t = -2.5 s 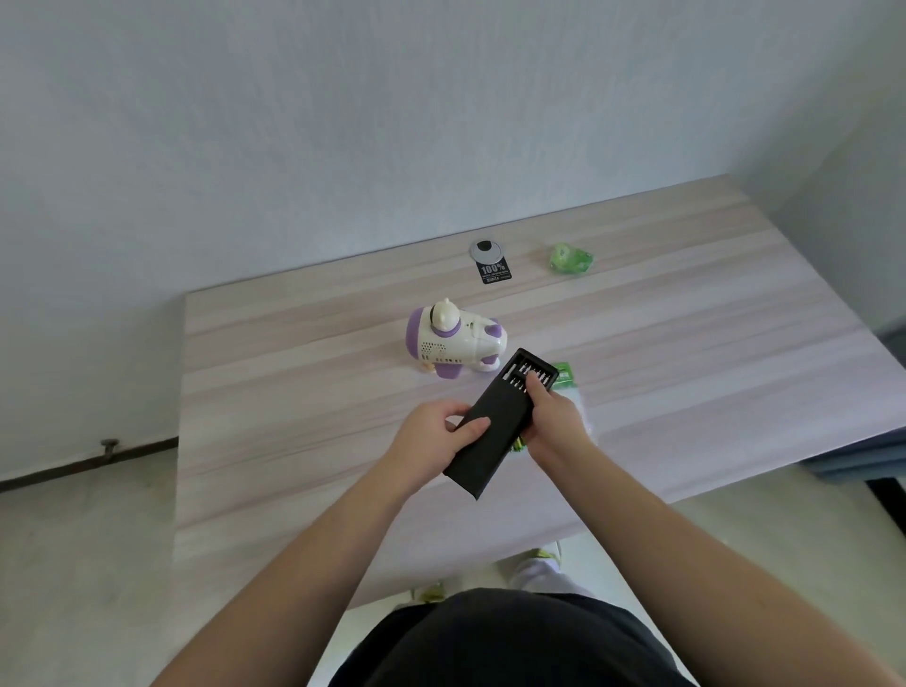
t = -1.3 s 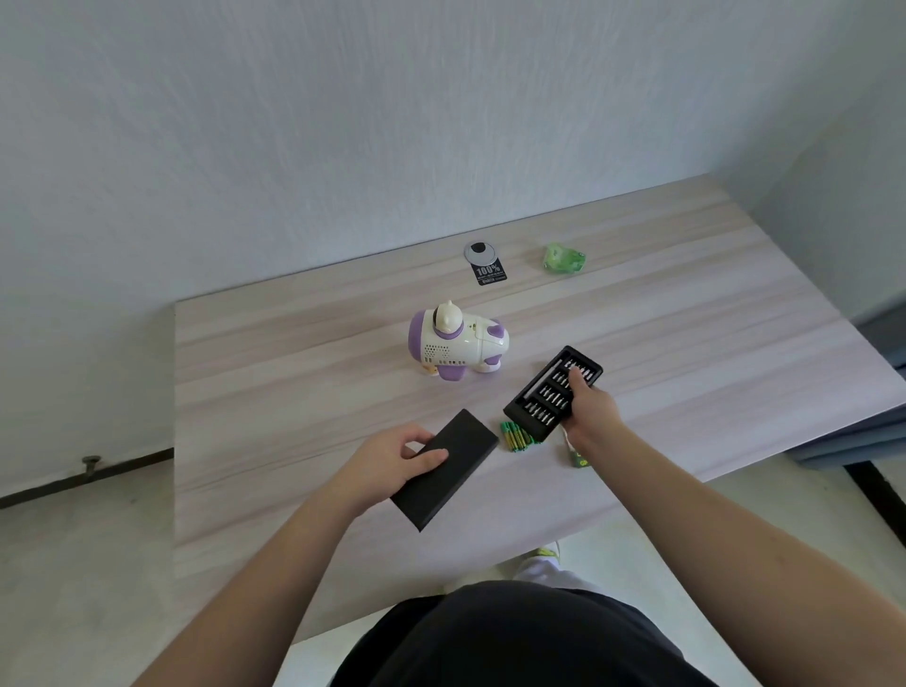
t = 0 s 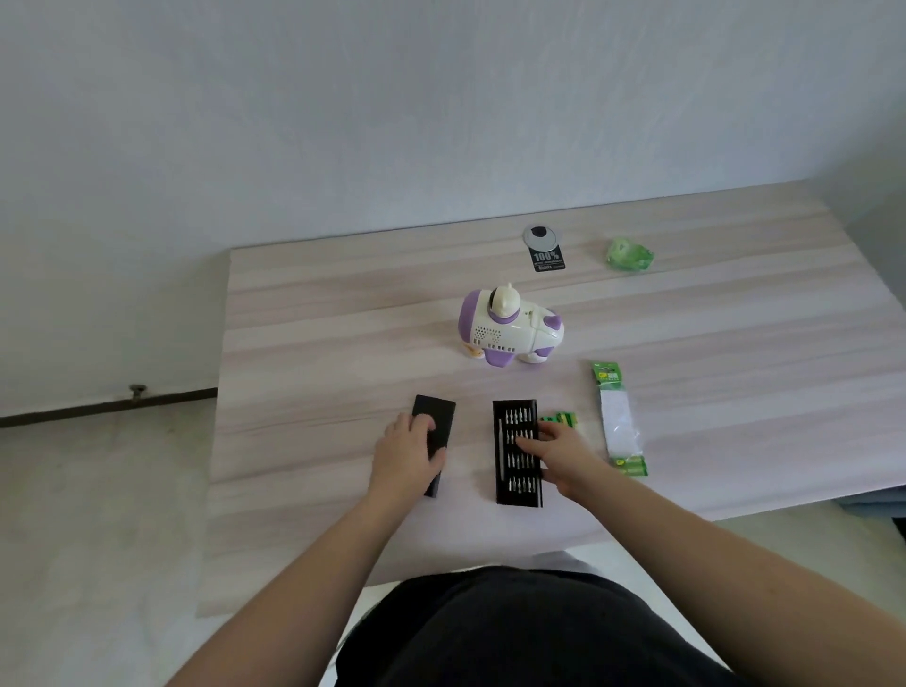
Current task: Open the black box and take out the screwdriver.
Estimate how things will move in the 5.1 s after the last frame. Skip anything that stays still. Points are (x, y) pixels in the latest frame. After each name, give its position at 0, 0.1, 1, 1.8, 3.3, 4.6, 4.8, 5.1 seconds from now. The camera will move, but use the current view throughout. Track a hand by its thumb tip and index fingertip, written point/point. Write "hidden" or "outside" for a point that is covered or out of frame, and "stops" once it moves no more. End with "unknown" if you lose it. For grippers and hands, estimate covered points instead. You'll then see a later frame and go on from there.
black screwdriver bit tray: (517, 452) (508, 456) (497, 451) (497, 452) (494, 451) (502, 453) stops
silver screwdriver: (500, 450) (500, 450) (500, 450) (500, 450) (489, 445) (508, 435) (516, 399) (527, 391)
left hand: (441, 446)/(430, 426) (461, 459)/(456, 428) (487, 474)/(476, 411) (485, 486)/(476, 421) (493, 473)/(478, 428) (504, 425)/(501, 414) (510, 404)/(513, 393) (513, 394)/(522, 380)
right hand: (515, 440)/(523, 426) (507, 445)/(512, 434) (502, 437)/(516, 418) (503, 440)/(517, 422) (504, 439)/(497, 427) (521, 401)/(521, 396) (527, 385)/(523, 387) (539, 370)/(536, 373)

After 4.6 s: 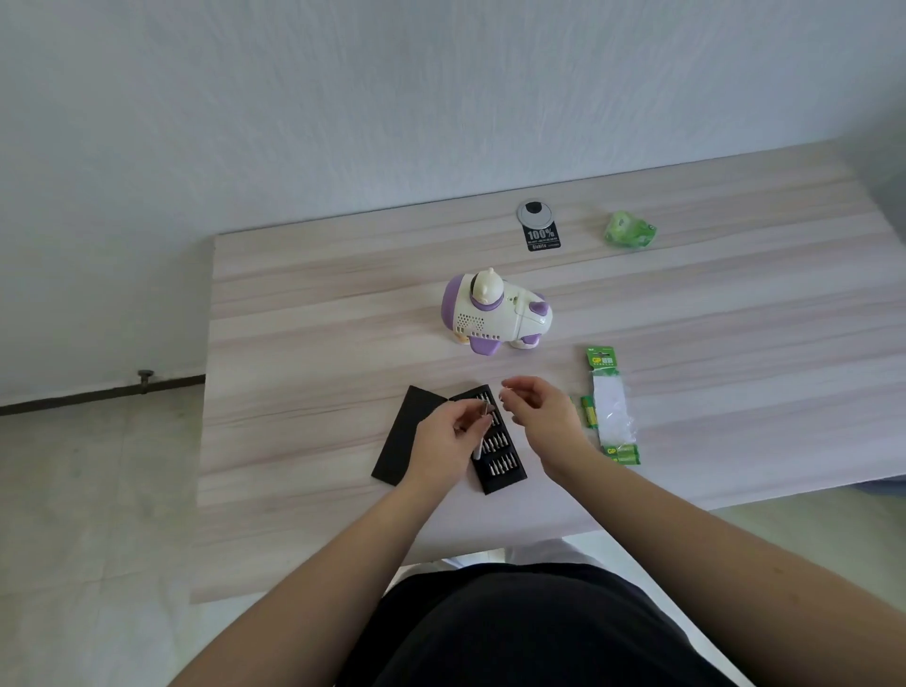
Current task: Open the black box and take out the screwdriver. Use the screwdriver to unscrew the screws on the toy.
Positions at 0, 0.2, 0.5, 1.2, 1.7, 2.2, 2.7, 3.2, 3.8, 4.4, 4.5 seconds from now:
silver screwdriver: (481, 432) (484, 396) (490, 385) (488, 390) (489, 396) (490, 408) (553, 355) (592, 318) (558, 295) (549, 299) (550, 300)
left hand: (487, 416)/(485, 405) (490, 396)/(495, 385) (490, 388)/(500, 373) (484, 395)/(488, 376) (475, 397)/(488, 384) (495, 393)/(499, 378) (542, 334)/(534, 331) (556, 304)/(553, 304) (519, 314)/(504, 258) (516, 323)/(499, 275) (516, 322)/(498, 276)
right hand: (504, 392)/(504, 386) (507, 377)/(502, 379) (515, 364)/(511, 366) (507, 371)/(504, 376) (505, 382)/(501, 389) (544, 380)/(529, 375) (561, 357)/(546, 360) (576, 318)/(567, 310) (546, 294)/(545, 292) (539, 298)/(536, 299) (538, 299)/(537, 299)

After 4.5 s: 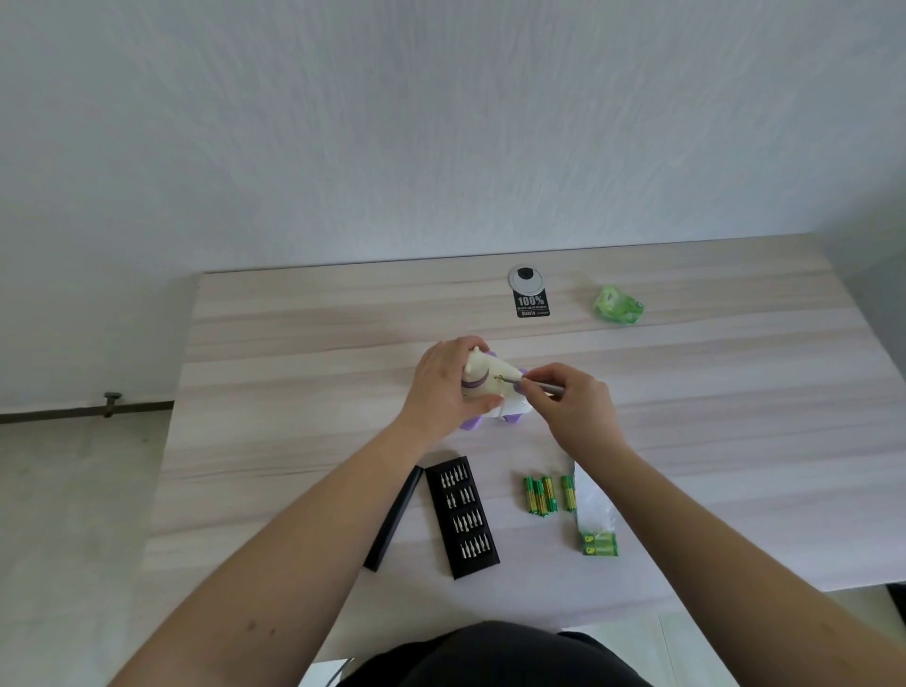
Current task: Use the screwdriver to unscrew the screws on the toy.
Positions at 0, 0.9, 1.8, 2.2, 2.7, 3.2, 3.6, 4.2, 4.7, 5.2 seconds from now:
silver screwdriver: (535, 384) (507, 371) (499, 368) (500, 371) (500, 372) (501, 370) stops
right hand: (523, 382)/(522, 382) (518, 365)/(509, 360) (510, 358)/(498, 344) (493, 343)/(517, 365) (500, 356)/(511, 354) (514, 363)/(504, 356) (517, 358)/(511, 358) (516, 358)/(510, 358) (520, 364)/(505, 356) (530, 371)/(507, 348)

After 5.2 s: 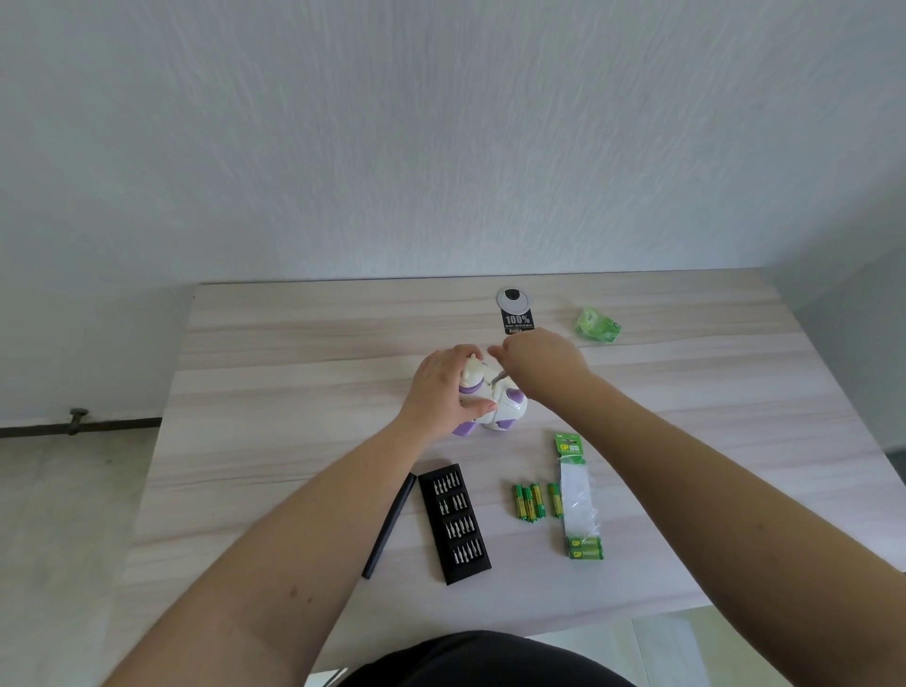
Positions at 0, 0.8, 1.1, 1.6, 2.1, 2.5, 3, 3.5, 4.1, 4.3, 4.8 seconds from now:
silver screwdriver: (501, 375) (497, 377) (498, 374) (496, 376) (497, 375) (497, 379) (497, 376) (498, 376) (507, 376) (528, 389) (544, 456)
right hand: (523, 377)/(501, 357) (497, 357)/(524, 371) (494, 365)/(503, 351) (502, 370)/(501, 363) (501, 367)/(506, 366) (499, 359)/(513, 368) (513, 373)/(499, 368) (510, 370)/(499, 367) (520, 372)/(512, 368) (530, 384)/(535, 385) (555, 452)/(539, 458)

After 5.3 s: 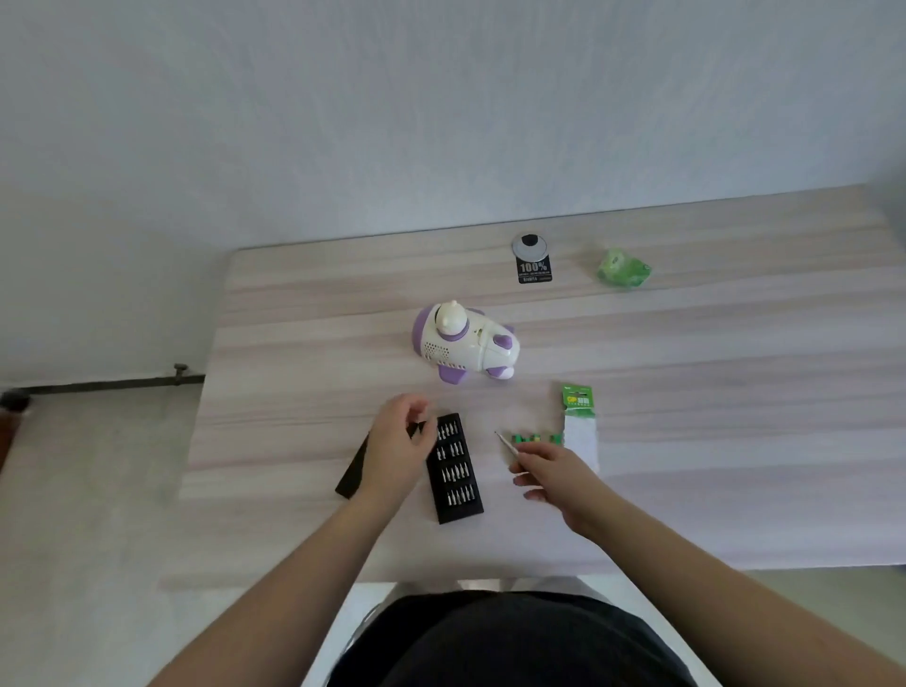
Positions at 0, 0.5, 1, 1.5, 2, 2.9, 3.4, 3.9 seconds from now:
black screwdriver bit tray: (452, 467) (444, 461) (423, 465) (421, 477) (415, 470) stops
silver screwdriver: (512, 448) (493, 470) (469, 467) (476, 466) stops
left hand: (431, 422)/(427, 407) (462, 498)/(448, 455) (436, 485)/(436, 453) (453, 449)/(460, 438) (459, 445)/(466, 445) (470, 440)/(468, 436) (462, 436)/(463, 436) (448, 444)/(449, 428)
right hand: (519, 454)/(510, 450) (500, 477)/(497, 470) (475, 472)/(475, 470) (481, 476)/(483, 472) (481, 475)/(486, 470) (481, 468)/(488, 466) (482, 466)/(488, 465) (483, 461)/(487, 463)

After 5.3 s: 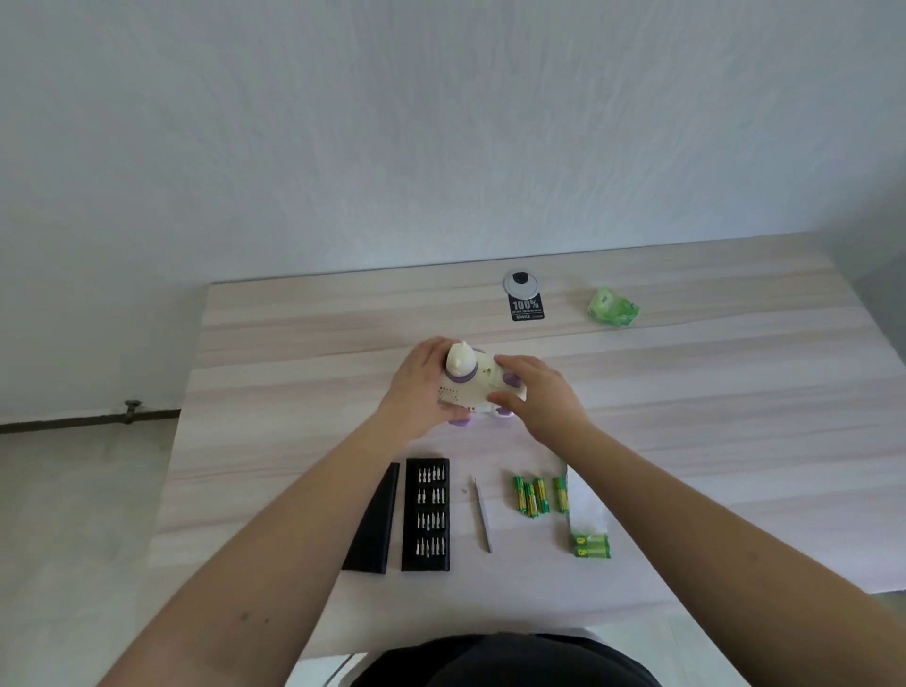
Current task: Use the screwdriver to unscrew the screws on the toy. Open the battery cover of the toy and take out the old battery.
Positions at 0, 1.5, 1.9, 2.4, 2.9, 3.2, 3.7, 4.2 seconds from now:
small white battery cover: (510, 378) hidden hidden hidden (539, 372) (621, 429) (635, 460) (639, 469)
right hand: (491, 394)/(497, 358) (490, 363)/(483, 347) (490, 367)/(497, 361) (503, 373)/(501, 365) (545, 360)/(534, 360) (605, 427)/(613, 417) (623, 468)/(635, 449) (629, 473)/(647, 447)

